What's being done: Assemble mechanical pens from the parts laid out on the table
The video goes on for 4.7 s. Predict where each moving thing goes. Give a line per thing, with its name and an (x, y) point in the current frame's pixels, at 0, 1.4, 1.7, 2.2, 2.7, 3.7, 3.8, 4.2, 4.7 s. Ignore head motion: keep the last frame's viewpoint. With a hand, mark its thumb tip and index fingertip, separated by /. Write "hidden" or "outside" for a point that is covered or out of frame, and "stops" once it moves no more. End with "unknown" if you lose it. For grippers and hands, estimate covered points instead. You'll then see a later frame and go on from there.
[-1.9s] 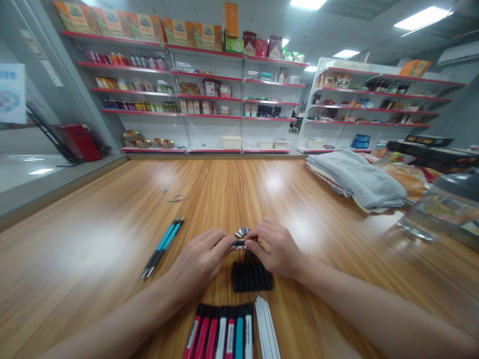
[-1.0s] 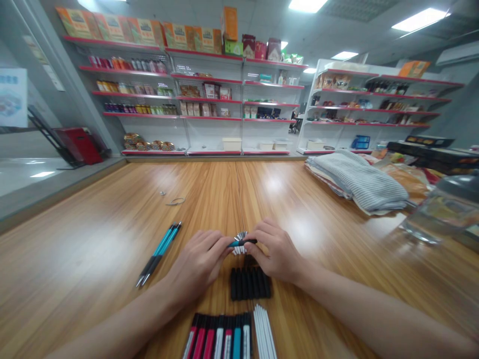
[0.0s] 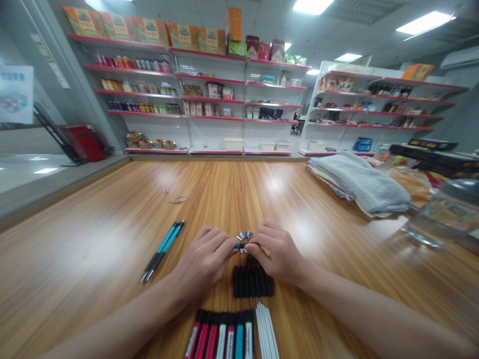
teal pen barrel: (237, 246) hidden hidden hidden hidden (221, 246) (222, 243) (225, 242) (228, 243)

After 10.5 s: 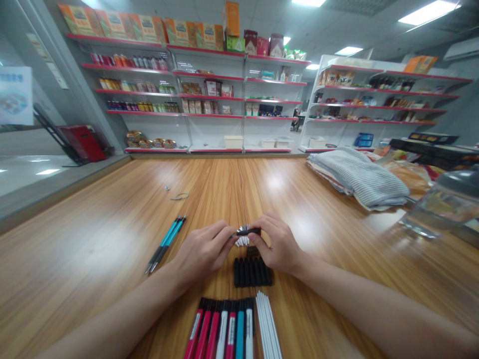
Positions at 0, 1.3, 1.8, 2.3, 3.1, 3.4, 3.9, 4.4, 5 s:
teal pen barrel: hidden hidden hidden (180, 245) (180, 243) (218, 245) (190, 237) (190, 238) (185, 238)
black pen grip: (251, 231) (252, 232) (253, 229) (252, 230) (255, 221) (256, 223) (252, 250) (259, 260) (265, 235)
small metal spring: hidden hidden hidden hidden hidden hidden (247, 272) (247, 268) (247, 246)
left hand: (233, 241)/(234, 238) (235, 242)/(227, 245) (228, 238)/(231, 239) (223, 239)/(233, 238) (234, 242)/(228, 245) (236, 249)/(242, 241) (230, 268)/(248, 256) (232, 268)/(245, 257) (231, 257)/(244, 246)
right hand: (253, 236)/(250, 233) (251, 236)/(252, 239) (254, 232)/(253, 233) (255, 234)/(250, 231) (259, 224)/(257, 220) (258, 227)/(257, 223) (259, 247)/(251, 245) (254, 263)/(244, 259) (253, 248)/(251, 245)

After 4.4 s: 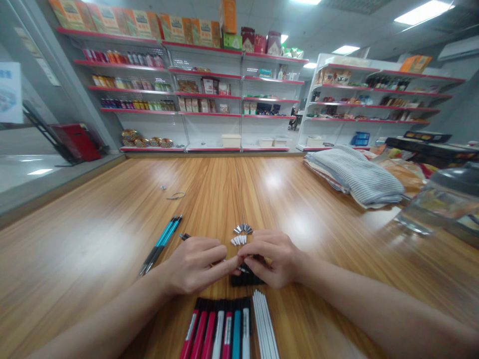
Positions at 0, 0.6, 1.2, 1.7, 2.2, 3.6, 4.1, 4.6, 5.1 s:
black pen grip: (256, 259) (262, 234) (266, 217) (264, 225) (267, 218) (274, 269) stops
small metal spring: (243, 267) (244, 245) hidden hidden hidden hidden hidden hidden hidden
left hand: (228, 268)/(242, 256) (228, 257)/(240, 245) (227, 253)/(236, 241) (220, 248)/(229, 245) (218, 248)/(227, 248) (220, 249)/(229, 250) stops
right hand: (251, 262)/(240, 258) (250, 247)/(247, 244) (255, 222)/(257, 217) (263, 223)/(259, 225) (267, 221)/(265, 217) (276, 260)/(279, 260) (270, 268)/(284, 276) (271, 267)/(280, 274) (274, 268)/(279, 275)

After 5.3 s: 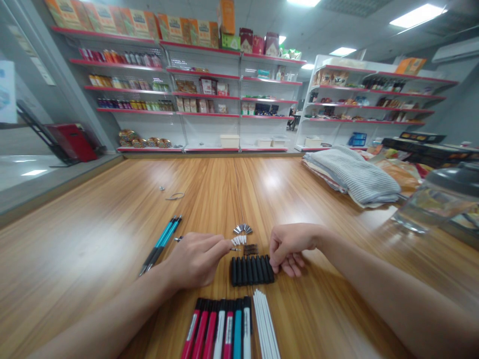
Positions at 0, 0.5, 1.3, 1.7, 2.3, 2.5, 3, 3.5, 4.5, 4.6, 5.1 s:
small metal spring: hidden hidden (255, 230) (263, 241) (263, 246) (262, 246) (262, 247) (260, 249) stops
left hand: (219, 251)/(228, 252) (223, 249)/(227, 252) (230, 248)/(232, 250) (232, 252)/(237, 252) (232, 255)/(241, 253) (231, 255)/(240, 252) (232, 255)/(241, 252) (232, 256)/(240, 253) (231, 256)/(242, 252) (231, 255)/(242, 252) (231, 254)/(236, 254)
right hand: (275, 268)/(278, 274) (265, 249)/(270, 254) (256, 229)/(255, 234) (268, 240)/(263, 242) (269, 244)/(261, 243) (268, 244)/(263, 242) (268, 244)/(264, 242) (267, 246)/(261, 243) (262, 248)/(264, 245) stops

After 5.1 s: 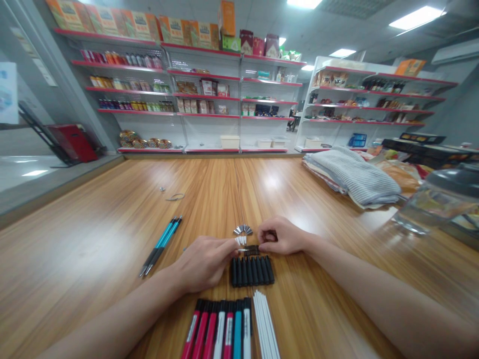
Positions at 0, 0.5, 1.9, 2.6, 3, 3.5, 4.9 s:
white ink refill: (242, 251) hidden (297, 322) (281, 335) (278, 334) (275, 327) (273, 327)
right hand: (262, 249)/(265, 245) (245, 254)/(248, 257) (294, 304)/(298, 322) (290, 331)/(309, 348) outside/(320, 355) outside/(315, 353) outside/(312, 345)

